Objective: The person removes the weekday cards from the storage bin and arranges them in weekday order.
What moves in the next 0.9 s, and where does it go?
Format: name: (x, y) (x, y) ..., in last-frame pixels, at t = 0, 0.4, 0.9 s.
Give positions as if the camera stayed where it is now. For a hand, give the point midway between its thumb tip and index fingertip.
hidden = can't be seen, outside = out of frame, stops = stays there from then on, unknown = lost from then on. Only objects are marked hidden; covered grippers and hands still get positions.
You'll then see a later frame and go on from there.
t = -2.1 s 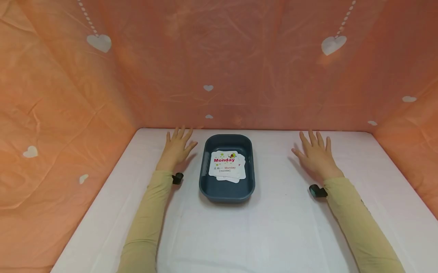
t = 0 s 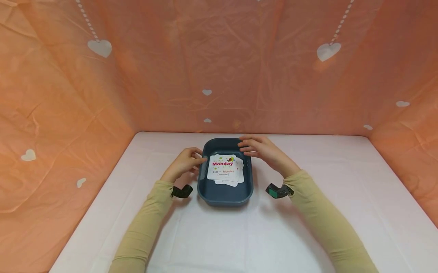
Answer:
right hand: (240, 139) (227, 143) (223, 142)

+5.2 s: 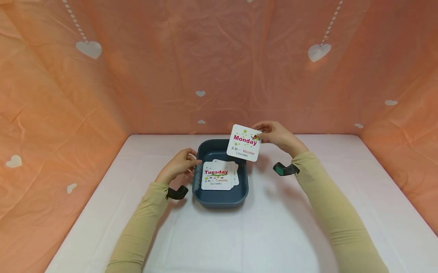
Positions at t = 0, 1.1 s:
Monday flashcard: (244, 143) (268, 152)
right hand: (252, 133) (273, 141)

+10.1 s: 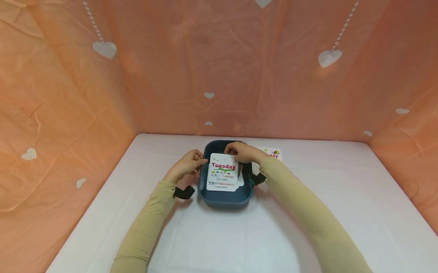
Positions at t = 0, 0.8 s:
Tuesday flashcard: (223, 168) (239, 144)
right hand: (228, 157) (249, 136)

